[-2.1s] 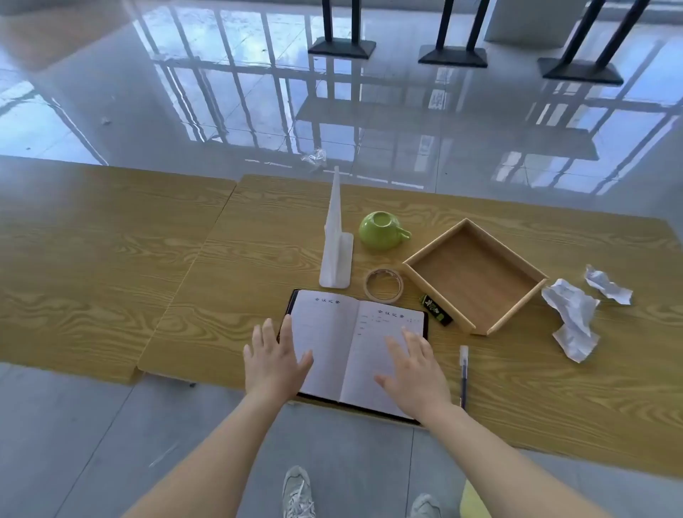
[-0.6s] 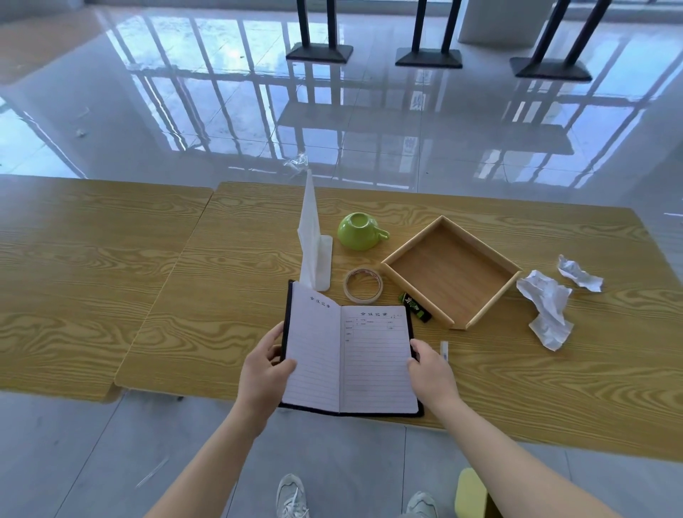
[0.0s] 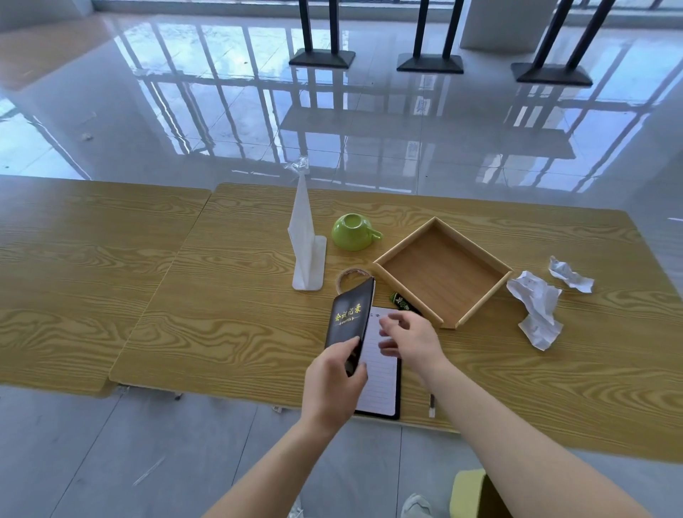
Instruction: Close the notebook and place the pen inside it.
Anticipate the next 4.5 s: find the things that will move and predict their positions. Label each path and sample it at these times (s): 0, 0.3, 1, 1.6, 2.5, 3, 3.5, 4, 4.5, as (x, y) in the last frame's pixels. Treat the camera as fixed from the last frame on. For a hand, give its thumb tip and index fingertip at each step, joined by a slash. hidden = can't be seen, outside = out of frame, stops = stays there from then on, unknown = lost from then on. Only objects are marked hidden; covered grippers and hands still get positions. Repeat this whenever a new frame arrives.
black notebook with gold lettering: (363, 350) (360, 351) (364, 356) (365, 355) (366, 355) (371, 356) (348, 355) (344, 357) (368, 352)
pen with clear cap: (432, 402) (432, 402) (432, 402) (437, 377) (448, 379) (431, 373) (353, 360) (332, 353) hidden
left hand: (363, 360)/(358, 334) (377, 370)/(378, 344) (377, 409)/(379, 369) (406, 377)/(379, 339) (398, 371)/(380, 338) (358, 356)/(362, 320) (308, 346)/(313, 311) (310, 344)/(306, 314) (369, 357)/(363, 325)
right hand: (383, 319)/(386, 318) (384, 308)/(377, 310) (397, 335)/(400, 321) (426, 363)/(442, 366) (436, 366)/(444, 369) (426, 362)/(425, 364) (355, 346)/(353, 346) (353, 350)/(344, 340) (411, 354)/(404, 353)

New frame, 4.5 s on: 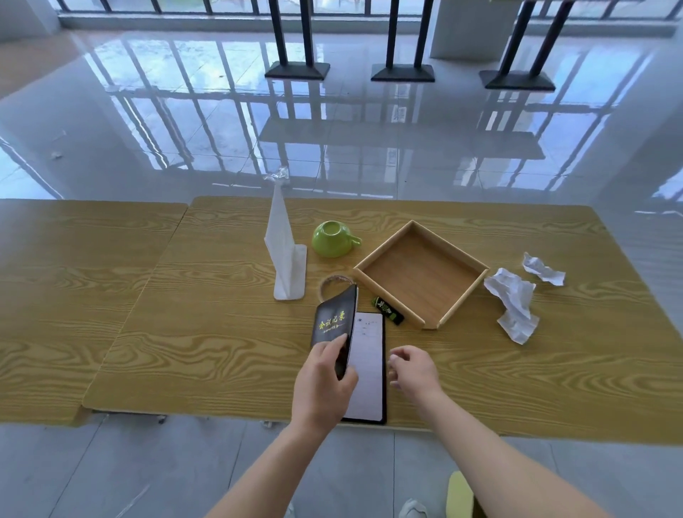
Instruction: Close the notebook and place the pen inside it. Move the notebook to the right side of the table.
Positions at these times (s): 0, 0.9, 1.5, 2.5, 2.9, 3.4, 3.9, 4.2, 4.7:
black notebook with gold lettering: (350, 358) (351, 362) (350, 374) (409, 355) (443, 320) (479, 303) (569, 298) (637, 300) (640, 302)
left hand: (352, 363)/(344, 331) (338, 377)/(334, 351) (341, 388)/(323, 349) (396, 370)/(371, 326) (426, 333)/(410, 287) (461, 315)/(458, 271) (547, 311)/(541, 269) (614, 317)/(600, 275) (626, 328)/(603, 289)
right hand: (395, 357)/(388, 357) (377, 365)/(388, 352) (373, 382)/(384, 364) (430, 361)/(437, 338) (462, 335)/(476, 315) (499, 329)/(519, 315) (586, 325)/(604, 311) (651, 325)/(665, 309) (656, 324)/(657, 308)

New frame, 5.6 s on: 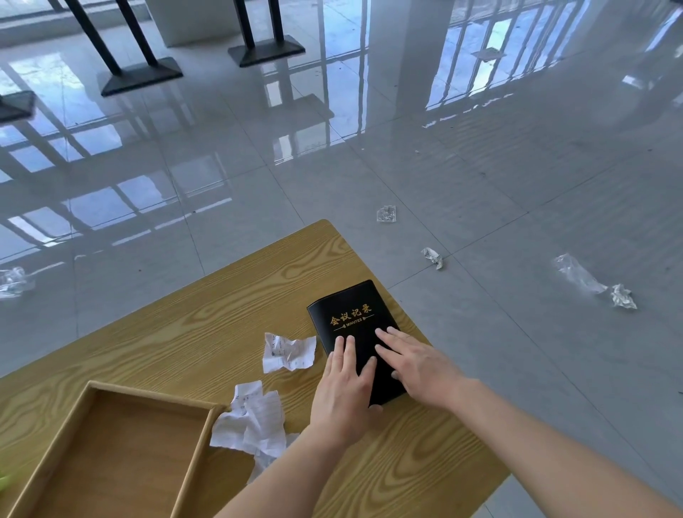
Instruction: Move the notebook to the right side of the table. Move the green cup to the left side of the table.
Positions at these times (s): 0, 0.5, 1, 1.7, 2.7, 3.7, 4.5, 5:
black notebook with gold lettering: (363, 342) (352, 320) (342, 301) (340, 296) (343, 280) stops
green cup: (3, 483) (3, 483) (3, 483) (3, 483) (3, 483) (3, 483) outside outside
left hand: (380, 399)/(373, 348) (376, 368)/(366, 322) (370, 346)/(356, 303) (368, 334)/(354, 297) (267, 374)/(247, 336) outside outside outside
right hand: (394, 364)/(375, 337) (389, 337)/(367, 310) (377, 312)/(358, 293) (374, 307)/(356, 288) (301, 347)/(289, 320) outside outside outside

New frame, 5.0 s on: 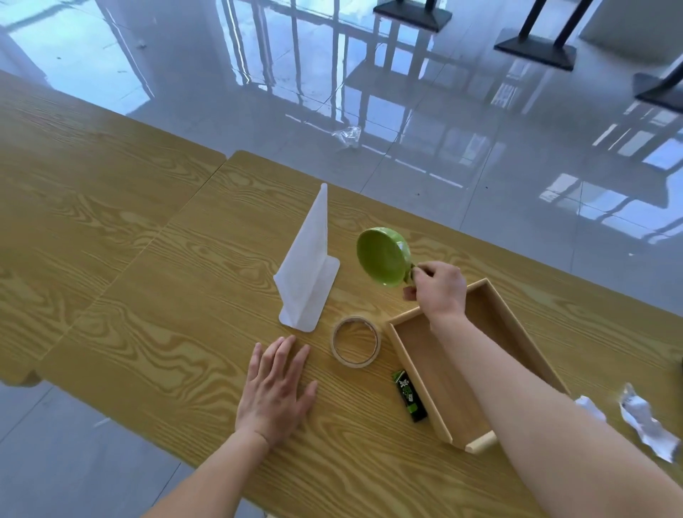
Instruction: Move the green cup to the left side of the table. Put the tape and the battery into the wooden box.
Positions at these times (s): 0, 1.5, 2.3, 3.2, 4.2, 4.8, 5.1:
green cup: (384, 256) (271, 361) (206, 337) (122, 302) (113, 292) stops
left hand: (314, 384)/(304, 349) (232, 370)/(227, 355) (169, 370)/(171, 364) (81, 330)/(85, 322) (76, 321)/(77, 312) (82, 318)/(85, 299) (163, 322)/(168, 303)
right hand: (418, 273)/(407, 280) (297, 358)/(304, 348) (230, 343)/(233, 335) (143, 307)/(146, 300) (132, 296)/(142, 289) (188, 313)/(192, 308) (242, 331)/(244, 322)

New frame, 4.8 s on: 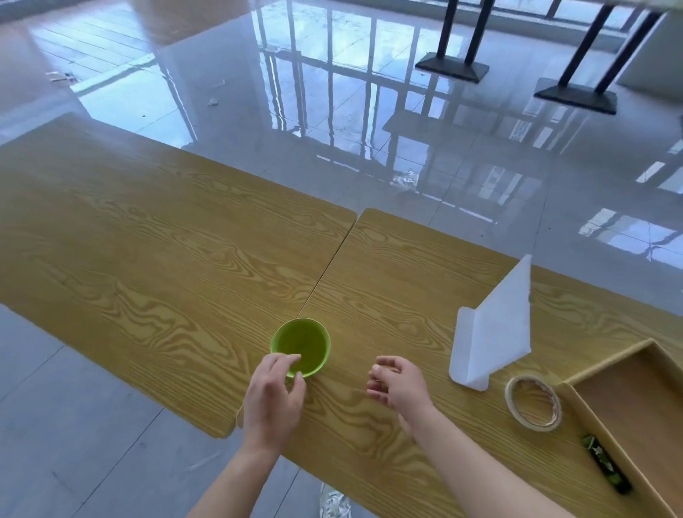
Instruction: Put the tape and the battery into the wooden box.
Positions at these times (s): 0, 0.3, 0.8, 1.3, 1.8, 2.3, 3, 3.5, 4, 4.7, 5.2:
white plastic sign stand: (494, 329) (494, 329) (494, 329) (501, 331) (494, 357) (463, 343) (425, 309) (405, 281) (404, 262) (401, 245) (385, 240)
shallow wooden box: (640, 422) (640, 422) (640, 422) (620, 428) (589, 441) (560, 431) (514, 387) (490, 357) (472, 332) (460, 314) (456, 319)
roll of clear tape: (533, 403) (533, 403) (533, 403) (533, 403) (507, 395) (484, 366) (449, 315) (430, 282) (422, 253) (409, 240) (409, 240)
black and green battery pack: (606, 464) (606, 464) (606, 464) (606, 464) (531, 453) (488, 416) (440, 378) (413, 352) (401, 331) (379, 308) (379, 308)
left hand: (299, 376)/(299, 358) (372, 382)/(374, 363) (515, 378)/(476, 320) (503, 364)/(506, 343) (493, 393)/(506, 352) (468, 378)/(471, 339) (434, 338)/(435, 300) (414, 304)/(411, 272) (403, 284)/(408, 254) (384, 259)/(393, 234) (381, 253)/(373, 230)
right hand: (375, 370)/(375, 364) (436, 391)/(435, 382) (628, 429)/(640, 410) (609, 467)/(601, 457) (535, 431)/(543, 426) (483, 414)/(510, 398) (438, 370)/(459, 356) (414, 340)/(433, 326) (399, 314)/(416, 302) (389, 305)/(401, 289) (414, 215)/(413, 216)

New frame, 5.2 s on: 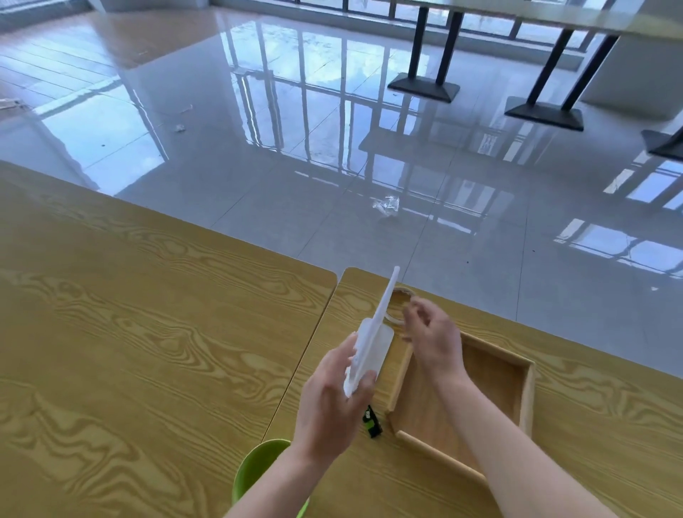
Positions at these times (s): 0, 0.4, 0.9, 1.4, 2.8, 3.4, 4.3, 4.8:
white plastic sign stand: (372, 337) (369, 334) (347, 309) (343, 301) stops
roll of clear tape: (399, 307) (399, 307) (399, 307) (399, 307) (396, 302) (386, 294) (468, 376) (464, 374)
black and green battery pack: (371, 422) (371, 422) (371, 422) (371, 422) (343, 367) (349, 368) (442, 350) (435, 352)
left hand: (369, 370)/(357, 332) (354, 350)/(362, 340) (327, 315)/(341, 318) (320, 303)/(334, 304) (358, 364)/(337, 375) (357, 369)/(351, 377) (438, 361)/(431, 360) (435, 366)/(424, 356)
right hand: (405, 303)/(403, 298) (380, 266)/(375, 272) (357, 241)/(353, 247) (351, 232)/(349, 236) (391, 315)/(394, 316) (404, 309)/(396, 315) (480, 393)/(474, 400) (480, 399)/(472, 392)

